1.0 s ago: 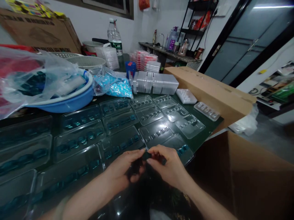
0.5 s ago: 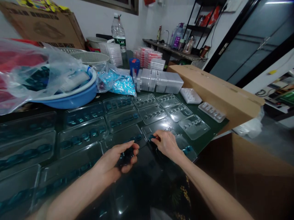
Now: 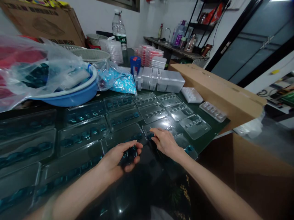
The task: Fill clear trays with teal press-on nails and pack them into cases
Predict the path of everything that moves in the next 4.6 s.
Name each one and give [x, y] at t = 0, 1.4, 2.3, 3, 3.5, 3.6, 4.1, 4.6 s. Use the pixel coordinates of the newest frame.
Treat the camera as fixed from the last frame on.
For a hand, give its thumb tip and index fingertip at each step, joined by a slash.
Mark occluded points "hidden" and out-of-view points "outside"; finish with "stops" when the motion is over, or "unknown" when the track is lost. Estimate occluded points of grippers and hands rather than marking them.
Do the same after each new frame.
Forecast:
handful of teal press-on nails: [129, 156] [134, 161] [138, 162] [137, 162] [141, 164] [141, 166] [144, 160] [133, 157]
teal press-on nail: hidden hidden [143, 149] [149, 145] [153, 149] [154, 148] [163, 139] [157, 135]
left hand: [137, 142]/[142, 146] [138, 135]/[147, 148] [143, 141]/[148, 150] [146, 145]/[147, 153] [151, 148]/[151, 152] [151, 148]/[152, 152] [153, 146]/[156, 151] [141, 142]/[145, 145]
right hand: [155, 137]/[150, 132] [145, 157]/[137, 149] [149, 152]/[149, 151] [154, 149]/[151, 145] [157, 153]/[155, 148] [157, 153]/[155, 147] [166, 143]/[163, 139] [161, 135]/[156, 133]

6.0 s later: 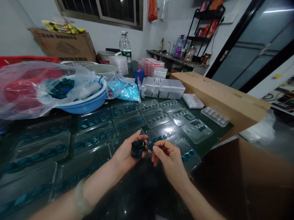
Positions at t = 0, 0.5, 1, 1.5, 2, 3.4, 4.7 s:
handful of teal press-on nails: [138, 149] [141, 160] [141, 161] [143, 164] [142, 167] [143, 174] [145, 155]
teal press-on nail: [151, 146] [150, 145] [152, 149] [154, 152] [154, 152] [158, 158] [168, 134]
left hand: [141, 133]/[147, 136] [149, 145]/[151, 141] [151, 146]/[151, 148] [153, 148]/[151, 154] [151, 149]/[153, 155] [156, 153]/[155, 162] [155, 140]/[157, 143]
right hand: [155, 147]/[154, 149] [154, 145]/[150, 143] [152, 154]/[152, 150] [152, 160]/[157, 150] [154, 158]/[157, 149] [164, 161]/[163, 149] [172, 136]/[168, 133]

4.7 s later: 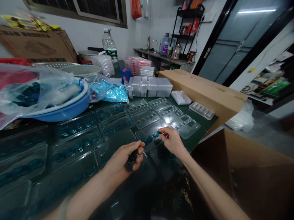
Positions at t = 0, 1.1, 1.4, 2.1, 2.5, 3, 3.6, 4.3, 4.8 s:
handful of teal press-on nails: [132, 159] [122, 161] [124, 159] [106, 150] [104, 157] [115, 154] [120, 160] [122, 157] [126, 159]
teal press-on nail: hidden hidden hidden hidden hidden [119, 158] [136, 148] [138, 155] [139, 158]
left hand: [141, 142]/[144, 144] [132, 146]/[135, 147] [134, 145]/[137, 146] [115, 137]/[118, 137] [108, 140]/[114, 141] [116, 141]/[121, 144] [127, 151]/[129, 148] [135, 157]/[134, 156] [138, 159]/[138, 158]
right hand: [160, 135]/[157, 132] [156, 137]/[155, 137] [159, 136]/[156, 133] [158, 137]/[155, 138] [123, 162]/[119, 153] [123, 160]/[120, 154] [138, 150]/[138, 145] [142, 156]/[141, 150] [140, 163]/[143, 162]

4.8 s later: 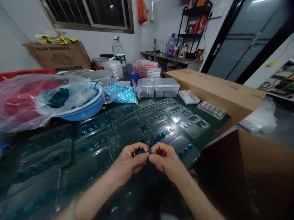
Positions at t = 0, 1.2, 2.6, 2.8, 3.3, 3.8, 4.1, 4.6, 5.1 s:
handful of teal press-on nails: [138, 153] [143, 145] [136, 151] [136, 151] [140, 154] [144, 160] [143, 162] [149, 156] [147, 148]
teal press-on nail: [150, 152] [157, 143] [167, 131] stops
teal press-on nail: hidden hidden hidden hidden hidden hidden [154, 149] [159, 147] [172, 128]
left hand: [148, 153]/[148, 153] [152, 142]/[151, 142] [139, 141]/[143, 143] [141, 140]/[145, 143] [146, 144]/[147, 145] [151, 148]/[152, 148] [152, 150]/[155, 150] [157, 145]/[157, 151] [149, 139]/[154, 140]
right hand: [150, 157]/[153, 157] [162, 143]/[161, 141] [169, 131]/[167, 131] [169, 131]/[169, 134] [168, 131]/[165, 124] [154, 156]/[151, 155] [157, 150]/[157, 151] [162, 151]/[160, 145] [174, 128]/[171, 125]

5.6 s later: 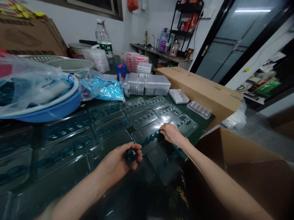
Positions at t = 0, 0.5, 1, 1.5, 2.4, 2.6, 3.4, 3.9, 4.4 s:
handful of teal press-on nails: [131, 156] [126, 165] [114, 183] [113, 172] [115, 173] [111, 172] [119, 178] [111, 164] [95, 169]
teal press-on nail: hidden [137, 152] [133, 156] [129, 163] [129, 165] [130, 164] [132, 160] [141, 122] [135, 122]
left hand: [135, 144]/[141, 147] [122, 146]/[135, 150] [126, 163]/[130, 163] [129, 167]/[130, 170] [126, 171]/[129, 175] [127, 169]/[129, 172] [132, 162]/[132, 167] [115, 153]/[119, 148] [105, 148]/[111, 149]
right hand: [163, 132]/[162, 135] [144, 154]/[139, 146] [135, 156]/[133, 155] [130, 166]/[130, 165] [136, 167]/[126, 167] [137, 164]/[131, 166] [135, 166]/[132, 158] [142, 125]/[140, 121] [135, 123]/[134, 121]

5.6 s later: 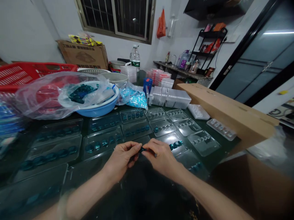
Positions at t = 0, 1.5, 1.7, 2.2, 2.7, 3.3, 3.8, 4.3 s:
handful of teal press-on nails: [133, 158] [135, 153] [138, 154] [145, 157] [147, 147] [137, 146] [137, 145] [145, 146]
teal press-on nail: [142, 149] [148, 152] [149, 150] [155, 148] [161, 137] [161, 127] [160, 127] hidden
left hand: [142, 145]/[143, 149] [149, 154]/[146, 157] [150, 151]/[149, 154] [154, 144]/[153, 151] [155, 137]/[156, 141] [143, 137]/[145, 139] [142, 138]/[145, 137] [145, 143]/[150, 136]
right hand: [145, 151]/[143, 150] [152, 152]/[151, 153] [153, 152]/[154, 151] [161, 151]/[159, 145] [163, 136]/[162, 135] [163, 127]/[162, 126] [162, 127]/[160, 127] [161, 129]/[160, 124]

